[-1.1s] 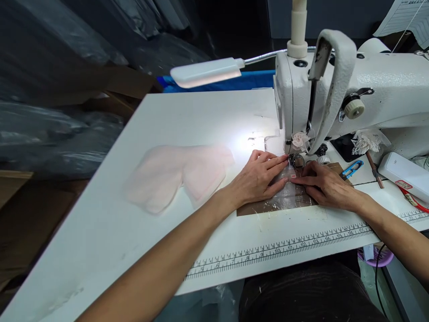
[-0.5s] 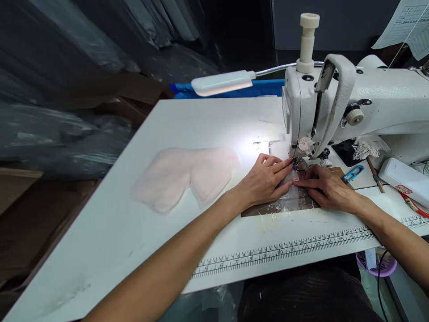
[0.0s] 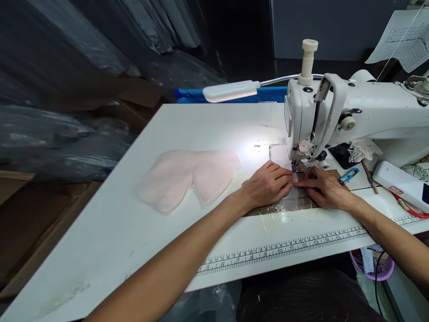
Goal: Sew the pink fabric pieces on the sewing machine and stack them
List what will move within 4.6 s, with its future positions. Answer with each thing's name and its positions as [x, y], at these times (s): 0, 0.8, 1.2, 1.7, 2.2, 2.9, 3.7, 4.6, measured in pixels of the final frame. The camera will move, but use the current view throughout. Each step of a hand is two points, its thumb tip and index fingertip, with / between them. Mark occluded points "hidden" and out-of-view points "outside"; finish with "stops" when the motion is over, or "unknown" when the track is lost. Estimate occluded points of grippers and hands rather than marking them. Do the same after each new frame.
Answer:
sheer pink fabric piece: [288, 179] [288, 177] [286, 175] [287, 177] [288, 178] [290, 175] [287, 173] [284, 168]
left hand: [291, 182]/[293, 181] [292, 186]/[292, 176] [292, 179]/[292, 172] [290, 190]/[290, 189] [291, 186]/[289, 191] [294, 189]/[293, 191] [294, 196]/[293, 194] [289, 194]/[291, 183]
right hand: [306, 186]/[293, 186] [304, 186]/[292, 180] [304, 186]/[291, 181] [312, 175]/[299, 170] [303, 189]/[294, 179] [303, 184]/[293, 176] [304, 187]/[291, 180] [302, 186]/[292, 179]

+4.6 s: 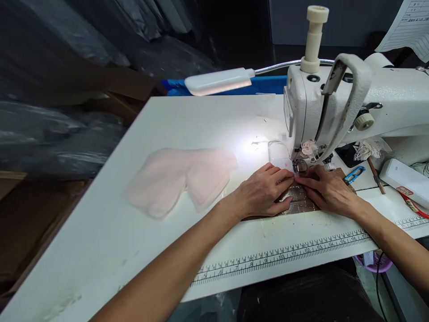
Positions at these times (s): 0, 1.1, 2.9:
sheer pink fabric piece: [285, 167] [281, 155] [263, 146]
left hand: [291, 196]/[293, 184] [293, 190]/[293, 170] [258, 141]/[267, 137]
right hand: [305, 188]/[293, 180] [314, 161]/[313, 172] unknown

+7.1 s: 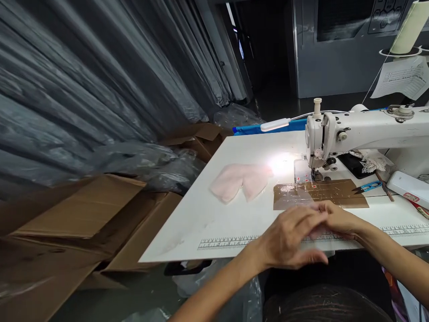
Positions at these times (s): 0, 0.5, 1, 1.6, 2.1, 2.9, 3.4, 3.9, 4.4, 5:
sheer pink fabric piece: [296, 202] [317, 197] [308, 185] [305, 193] [300, 191] stops
left hand: [325, 250]/[331, 213] [307, 202]/[312, 190] [306, 168]/[305, 174] [298, 179]/[301, 179] [295, 184]/[290, 173] [293, 192]/[288, 174] [293, 188]/[290, 175] [293, 190]/[290, 175] [292, 188]/[288, 174] [290, 186]/[287, 174]
right hand: [300, 224]/[298, 219] [330, 199]/[326, 198] [329, 179]/[332, 185] [300, 185]/[301, 185] [316, 190]/[307, 185] [315, 192]/[307, 184] [317, 193]/[307, 189] [316, 193]/[307, 188] [318, 189]/[309, 184] [317, 193]/[306, 187]

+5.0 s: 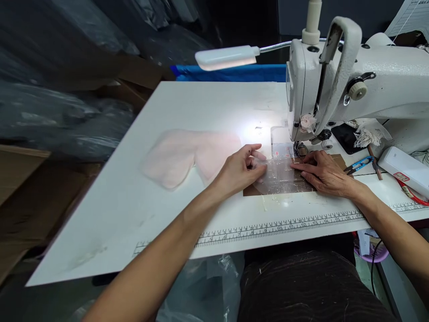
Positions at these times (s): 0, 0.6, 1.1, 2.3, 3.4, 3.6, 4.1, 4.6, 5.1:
sheer pink fabric piece: [276, 172] [277, 172] [278, 171] [283, 169] [287, 166] [287, 166] [289, 166] [288, 161] [284, 156]
left hand: [266, 166]/[262, 147] [268, 165]/[262, 146] [268, 165]/[262, 146] [290, 163]/[292, 152] [290, 164]/[295, 151] [290, 164]/[295, 151] [293, 167]/[294, 167] [292, 171]/[295, 162] [289, 159]/[291, 150]
right hand: [301, 174]/[288, 165] [302, 171]/[291, 164] [310, 164]/[296, 160] [304, 174]/[291, 169] [305, 172]/[292, 168] [304, 172]/[292, 167] [306, 171]/[293, 168] [305, 172]/[292, 165] [309, 164]/[296, 157]

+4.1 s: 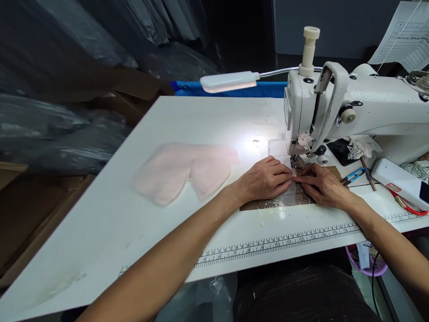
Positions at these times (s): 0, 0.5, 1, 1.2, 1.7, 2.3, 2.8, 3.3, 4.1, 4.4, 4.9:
sheer pink fabric piece: [286, 179] [285, 175] [282, 169] [284, 171] [286, 171] [286, 169] [287, 168] [288, 171] [284, 169] [283, 165] [282, 159]
left hand: [290, 180]/[291, 180] [289, 184]/[292, 175] [287, 173]/[288, 163] [284, 169]/[286, 166] [291, 187]/[291, 186] [289, 184]/[288, 187] [291, 186]/[291, 188] [291, 188]/[292, 190] [285, 190]/[291, 185] [286, 188]/[291, 179] [287, 185]/[292, 172]
right hand: [303, 184]/[291, 181] [302, 185]/[290, 178] [306, 177]/[293, 170] [310, 173]/[298, 167] [306, 173]/[304, 177] [303, 176]/[297, 174] [301, 180]/[291, 171] [302, 181]/[290, 175] [299, 180]/[290, 172] [299, 181]/[290, 172] [302, 178]/[291, 172]

